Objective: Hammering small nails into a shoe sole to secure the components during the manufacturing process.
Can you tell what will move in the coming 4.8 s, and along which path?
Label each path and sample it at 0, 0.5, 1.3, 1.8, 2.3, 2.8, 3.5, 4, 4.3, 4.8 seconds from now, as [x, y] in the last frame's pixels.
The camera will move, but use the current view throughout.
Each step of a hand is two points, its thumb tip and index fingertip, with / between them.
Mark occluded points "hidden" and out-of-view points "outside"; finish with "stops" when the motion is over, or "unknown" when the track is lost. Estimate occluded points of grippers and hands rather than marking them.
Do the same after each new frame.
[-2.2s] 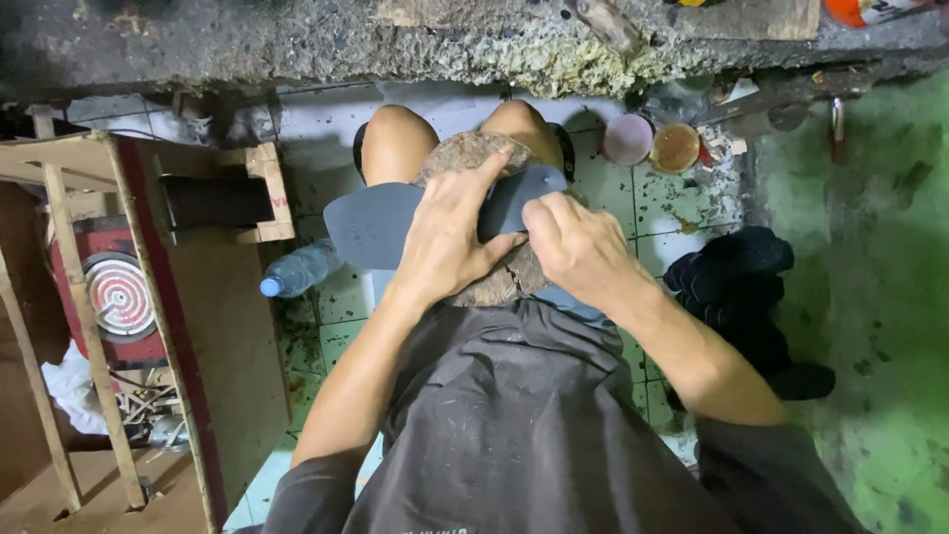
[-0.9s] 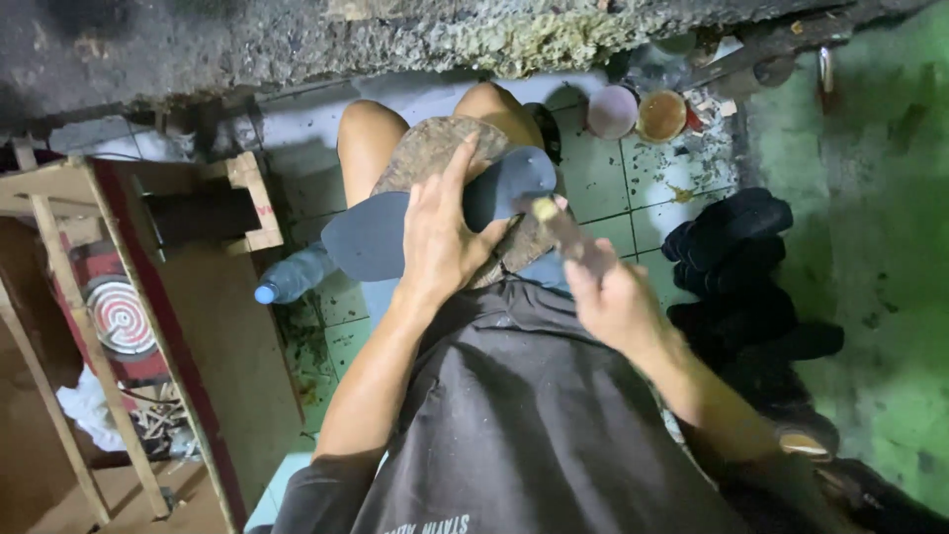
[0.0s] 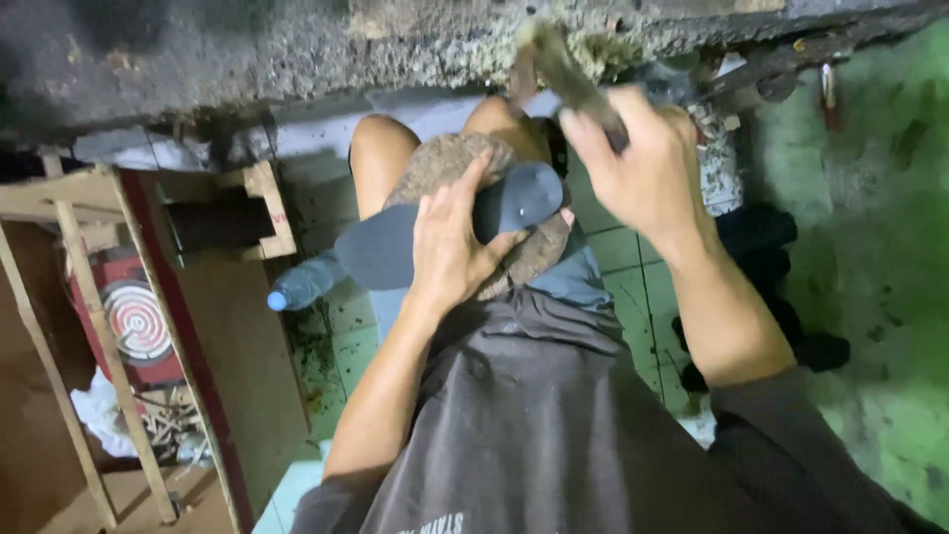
wooden-handled hammer: [571, 82] outside [650, 257] outside [538, 4] stops
small metal nail: hidden hidden hidden hidden hidden hidden [547, 150] [515, 198] stops
left hand: [521, 241]/[484, 155] [524, 221]/[491, 161] [514, 247]/[481, 159] [524, 217]/[491, 154] [499, 231]/[487, 162] [512, 253]/[487, 160] [510, 255]/[492, 157] [502, 244]/[483, 154] stops
right hand: [570, 129]/[586, 137] outside [610, 247]/[612, 240] [542, 2]/outside outside outside [547, 145]/[549, 132] [517, 192]/[514, 189] [516, 194]/[514, 192] [513, 156]/[527, 151]

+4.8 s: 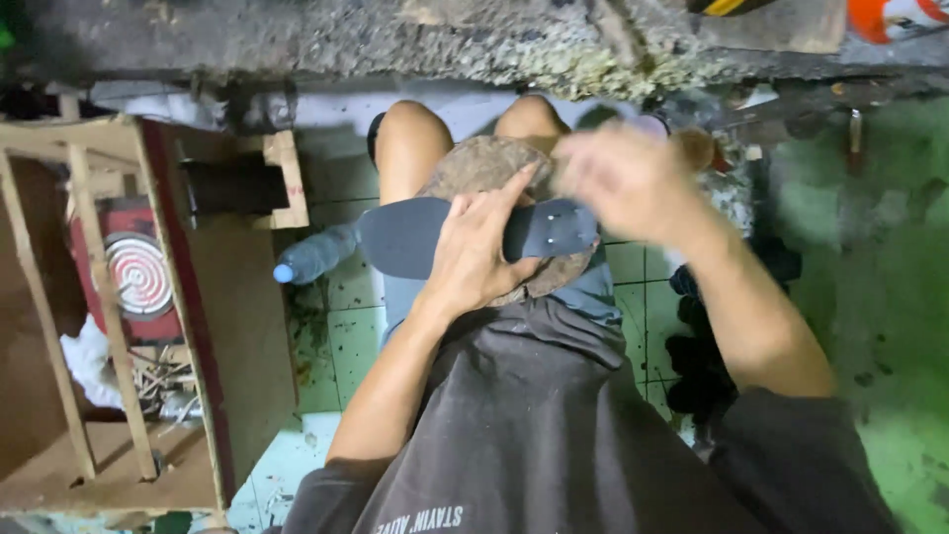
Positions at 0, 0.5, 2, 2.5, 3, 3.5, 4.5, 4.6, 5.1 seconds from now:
dark grey shoe sole: [474, 234] [472, 231] [494, 260] [489, 236] [477, 255] [647, 285] [735, 270] stops
wooden-handled hammer: [617, 30] [610, 101] outside [631, 11] stops
left hand: [531, 260]/[526, 169] [522, 258]/[517, 168] [586, 383]/[629, 345] [635, 427]/[697, 346] [715, 355]/[708, 286] [721, 275]/[712, 287] [668, 332]/[671, 314] [655, 335]/[658, 318] [516, 113]/[506, 83]
right hand: [560, 173]/[574, 170] [614, 140]/[611, 122] [601, 16]/[637, 10] [589, 198]/[582, 180] [591, 314]/[630, 255] [680, 351]/[681, 301] [693, 349]/[695, 351] [656, 335]/[650, 332] [594, 323]/[592, 319]

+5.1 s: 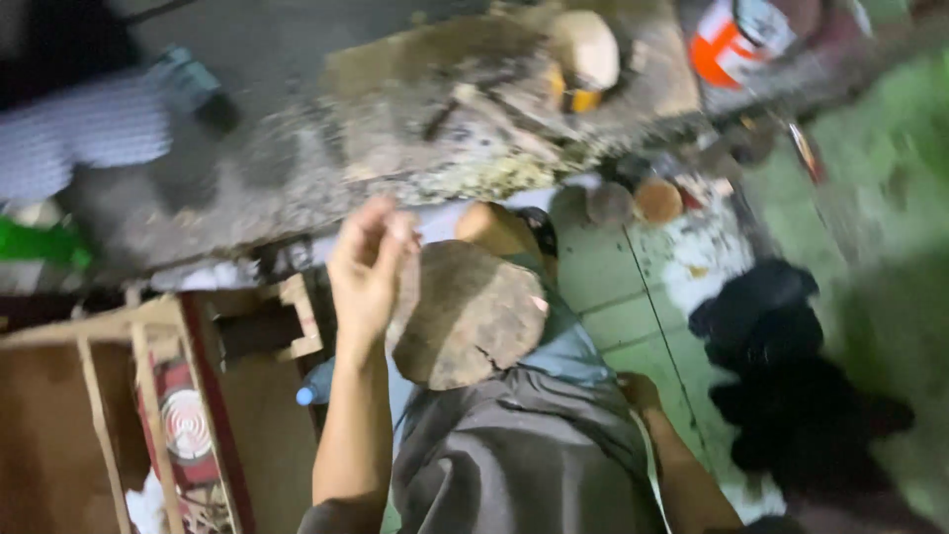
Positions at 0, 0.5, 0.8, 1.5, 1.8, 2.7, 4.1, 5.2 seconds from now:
dark grey shoe sole: [107, 96] [190, 143] [411, 331] [421, 318] [423, 314] [417, 311] [398, 351] [412, 322]
small metal nail: hidden hidden hidden hidden hidden hidden [461, 326] [501, 301]
left hand: [399, 230]/[391, 212] [234, 236]/[191, 170] [385, 349]/[405, 336] [454, 348]/[439, 292] [470, 330]/[451, 270] [472, 324]/[461, 270] [447, 330]/[463, 329] [486, 327]/[460, 265]
right hand: [613, 381]/[612, 378] [614, 289]/[613, 284] [614, 268]/[555, 241] [503, 264]/[499, 261] [481, 310]/[480, 271] [569, 71]/[586, 50] [473, 324]/[470, 314] [506, 295]/[503, 293]

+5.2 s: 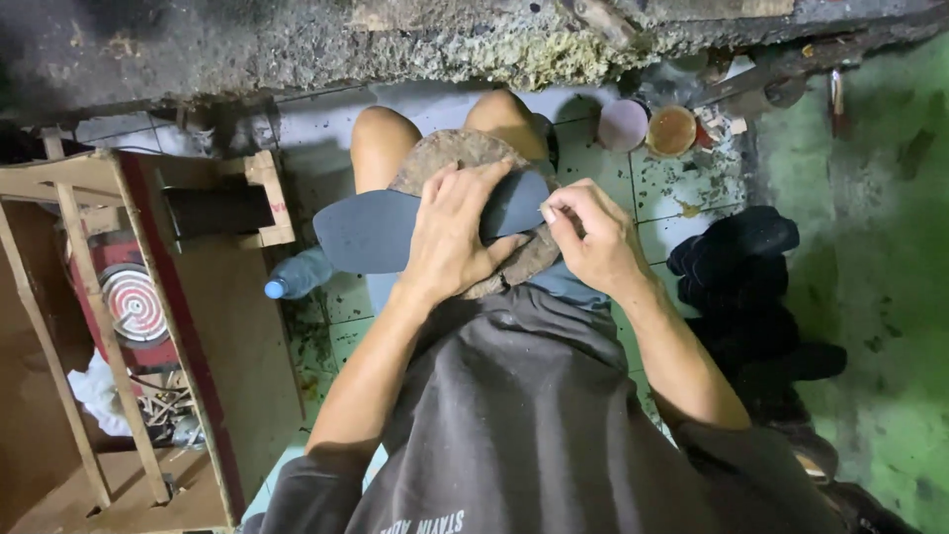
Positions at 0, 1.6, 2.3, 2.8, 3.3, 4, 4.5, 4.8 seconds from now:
dark grey shoe sole: [433, 223] [415, 228] [412, 229] [423, 231] stops
wooden-handled hammer: [605, 21] [687, 267] [621, 281] outside outside stops
small metal nail: [544, 212] [517, 209] stops
left hand: [514, 240]/[503, 163] [492, 237]/[485, 174] [487, 232]/[480, 169] [486, 245]/[480, 177] [491, 248]/[487, 183] [491, 246]/[487, 185] [480, 245]/[480, 190] [484, 248]/[484, 182]
right hand: [550, 206]/[548, 203] [646, 303]/[639, 300] [592, 283]/[606, 305] outside outside outside unknown

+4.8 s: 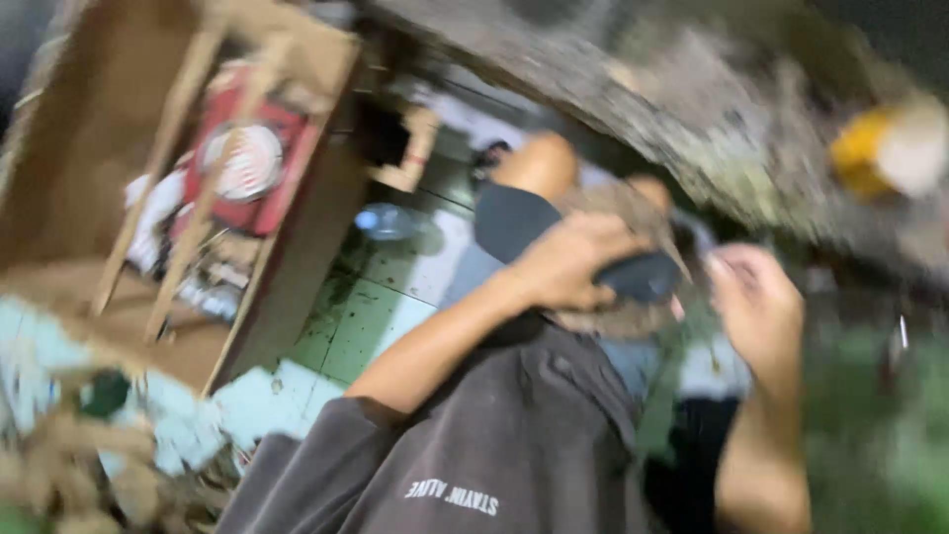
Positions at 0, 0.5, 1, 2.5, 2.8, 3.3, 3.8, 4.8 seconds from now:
wooden-handled hammer: [793, 141] [793, 141] [793, 141] [930, 431] [590, 375] [609, 350] stops
left hand: [610, 297]/[653, 248] [617, 295]/[666, 234] [617, 294]/[664, 236] [616, 296]/[653, 250] [619, 291]/[658, 246] [620, 286]/[657, 241] [622, 284]/[658, 239] [619, 296]/[647, 240]
right hand: [713, 265]/[721, 255] [685, 273]/[683, 264] [681, 276]/[677, 269] [849, 410]/[827, 405] [625, 386]/[637, 361] [676, 274]/[697, 248] [698, 260]/[689, 251] [870, 160]/[899, 157]

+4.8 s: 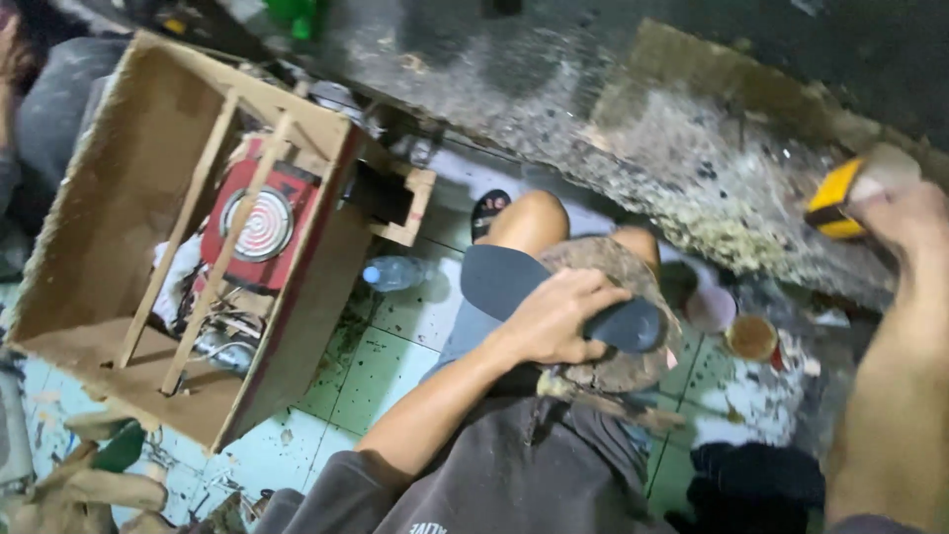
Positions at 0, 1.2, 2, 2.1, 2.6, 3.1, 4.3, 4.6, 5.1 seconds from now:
dark grey shoe sole: [560, 303] [542, 298] [558, 297] [559, 296] [558, 293] [558, 293] [564, 297] [567, 300] [564, 323]
wooden-handled hammer: [601, 403] [601, 403] [601, 403] [601, 403] [601, 403] [578, 393] [652, 361] [740, 235] [752, 167]
yellow and black nail box: [857, 193] [900, 223] stops
small metal nail: hidden [617, 285] [656, 316] [656, 315] [646, 311] [652, 312] hidden hidden hidden
left hand: [603, 348]/[626, 293] [608, 286]/[612, 293] [621, 351]/[633, 294] [621, 349]/[634, 294] [623, 349]/[634, 292] [616, 350]/[630, 292] [624, 350]/[632, 292] [630, 352]/[651, 303] [448, 148]/[456, 111]
right hand: [851, 202]/[881, 198] [622, 298]/[633, 276] [664, 316]/[660, 309] [664, 317]/[659, 310] [655, 317]/[647, 311] [595, 406]/[611, 369] [665, 383]/[676, 385] [725, 259]/[753, 265] [762, 191]/[774, 188]

